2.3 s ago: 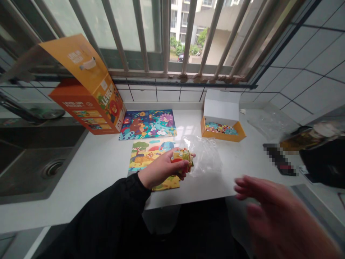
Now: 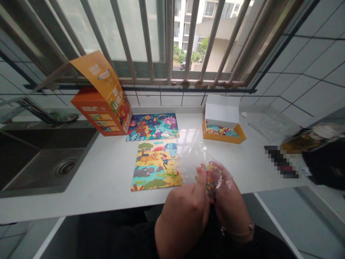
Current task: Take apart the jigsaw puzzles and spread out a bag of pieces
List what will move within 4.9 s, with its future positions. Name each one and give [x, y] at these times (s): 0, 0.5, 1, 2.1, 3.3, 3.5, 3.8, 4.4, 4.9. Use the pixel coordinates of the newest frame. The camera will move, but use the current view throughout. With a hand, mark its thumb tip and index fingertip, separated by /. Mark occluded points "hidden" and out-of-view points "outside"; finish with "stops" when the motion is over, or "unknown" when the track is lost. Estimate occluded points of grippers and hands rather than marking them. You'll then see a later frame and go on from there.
small stack of colorful puzzle pieces: [210, 180] [168, 186] [94, 156] [100, 162] stops
clear plastic bag: [201, 165] [173, 177] [104, 152] [111, 168] stops
yellow safari animal jigsaw puzzle: [156, 165] [156, 165] [156, 165] [156, 164] [165, 163] stops
bunch of safari puzzle pieces: hidden hidden hidden [175, 180] [186, 178] [184, 179] [184, 178] [186, 174] [178, 181]
left hand: [205, 193]/[207, 172] [161, 162]/[165, 149] [83, 155]/[85, 143] [161, 196]/[168, 183] [176, 190]/[178, 176] [176, 190]/[178, 175] [175, 190]/[177, 176] [177, 191]/[176, 183] [177, 191]/[174, 186]
right hand: [213, 168]/[208, 163] [177, 187]/[168, 169] [180, 184]/[177, 180] [179, 186]/[174, 175] [190, 179]/[191, 175] [189, 179]/[191, 175] [190, 178]/[190, 174] [188, 174]/[191, 167] [179, 181]/[184, 169]

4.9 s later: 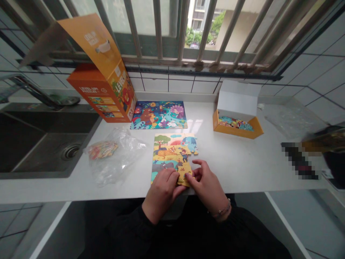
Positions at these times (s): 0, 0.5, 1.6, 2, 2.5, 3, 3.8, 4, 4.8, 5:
yellow safari animal jigsaw puzzle: [173, 157] [173, 154] [177, 154] [177, 154] [176, 153] [173, 152] [176, 144] stops
bunch of safari puzzle pieces: [185, 175] [187, 171] [192, 172] [184, 178] [193, 167] [190, 165] [176, 165] [176, 167] [183, 157] [182, 159]
left hand: [184, 185]/[181, 180] [182, 181]/[184, 165] [176, 173]/[179, 162] [171, 175]/[177, 161] [176, 173]/[178, 162] [176, 173]/[178, 164] [172, 148]/[175, 153] [174, 149]/[176, 154] [188, 162]/[184, 156] [186, 162]/[184, 157]
right hand: [187, 174]/[192, 163] [187, 165]/[192, 163] [194, 167]/[199, 165] [187, 174]/[192, 173] [197, 163]/[199, 164] [196, 168]/[197, 166] [183, 169]/[183, 161] [183, 172]/[182, 162] [187, 158]/[190, 153] [201, 148]/[196, 149]

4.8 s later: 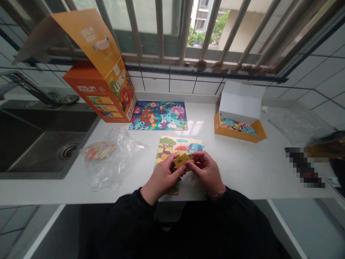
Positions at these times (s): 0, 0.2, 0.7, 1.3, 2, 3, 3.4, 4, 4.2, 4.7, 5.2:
bunch of safari puzzle pieces: [182, 161] [181, 163] [187, 163] [175, 140] [179, 141] [178, 140] [178, 141] [177, 141] [177, 140] stops
left hand: [187, 167]/[184, 159] [186, 166]/[184, 161] [187, 169]/[187, 153] [181, 138]/[178, 140] [183, 139]/[179, 141] [184, 140]/[179, 140] [182, 139]/[179, 139] [181, 138]/[178, 139] [182, 138]/[178, 139] [180, 137]/[177, 138] [180, 136]/[177, 137]
right hand: [187, 163]/[190, 157] [201, 152]/[196, 153] [201, 138]/[204, 145] [195, 128]/[199, 130] unknown

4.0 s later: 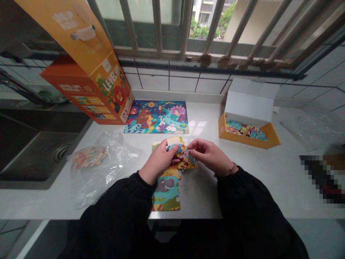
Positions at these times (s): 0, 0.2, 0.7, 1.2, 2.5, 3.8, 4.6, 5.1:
yellow safari animal jigsaw puzzle: [168, 178] [168, 178] [168, 178] [168, 178] [168, 178] [180, 173] stops
bunch of safari puzzle pieces: [176, 147] [176, 147] [175, 146] [174, 145] [170, 143] [172, 146] [158, 141] [165, 143]
left hand: [180, 145]/[177, 146] [181, 145]/[178, 145] [179, 144]/[176, 144] [179, 143]/[176, 143] [177, 139]/[174, 141] [179, 144]/[180, 144] [167, 136]/[162, 139] [172, 139]/[168, 142]
right hand: [187, 153]/[188, 151] [189, 151]/[188, 148] [197, 144]/[193, 142] [183, 160]/[184, 151] [185, 142]/[186, 138] [192, 136]/[191, 133] [189, 140]/[187, 135] [181, 142]/[183, 134]

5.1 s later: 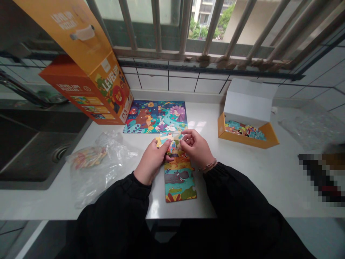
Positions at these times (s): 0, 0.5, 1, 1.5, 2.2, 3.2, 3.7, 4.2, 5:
yellow safari animal jigsaw puzzle: [180, 170] [187, 171] [185, 171] [189, 177] stops
bunch of safari puzzle pieces: [164, 143] [159, 140] [161, 141] [167, 142] [176, 145] [179, 146] [174, 143] [173, 146] [170, 145]
left hand: [172, 139]/[167, 141] [166, 135]/[162, 139] [169, 137]/[162, 140] [173, 138]/[167, 144] [176, 141]/[179, 143] [175, 137]/[178, 141] [175, 139]/[175, 138] [176, 140]/[174, 138] [168, 134]/[172, 139]
right hand: [181, 141]/[182, 134] [187, 139]/[189, 134] [188, 135]/[191, 131] [187, 138]/[186, 134] [186, 140]/[184, 139] [188, 136]/[187, 136] [186, 139]/[184, 134] [179, 143]/[177, 141] [197, 138]/[197, 149]

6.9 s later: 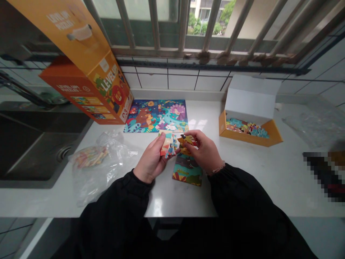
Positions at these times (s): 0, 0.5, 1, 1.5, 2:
yellow safari animal jigsaw puzzle: [188, 163] [188, 162] [188, 159] [196, 147] [187, 142]
left hand: [166, 133]/[173, 135] [171, 137]/[177, 141] [171, 137]/[178, 139] [165, 131]/[167, 134] [173, 136]/[176, 139]
right hand: [186, 143]/[185, 136] [184, 144]/[182, 141] [186, 141]/[187, 135] [206, 128]/[211, 123] [203, 129]/[205, 127]

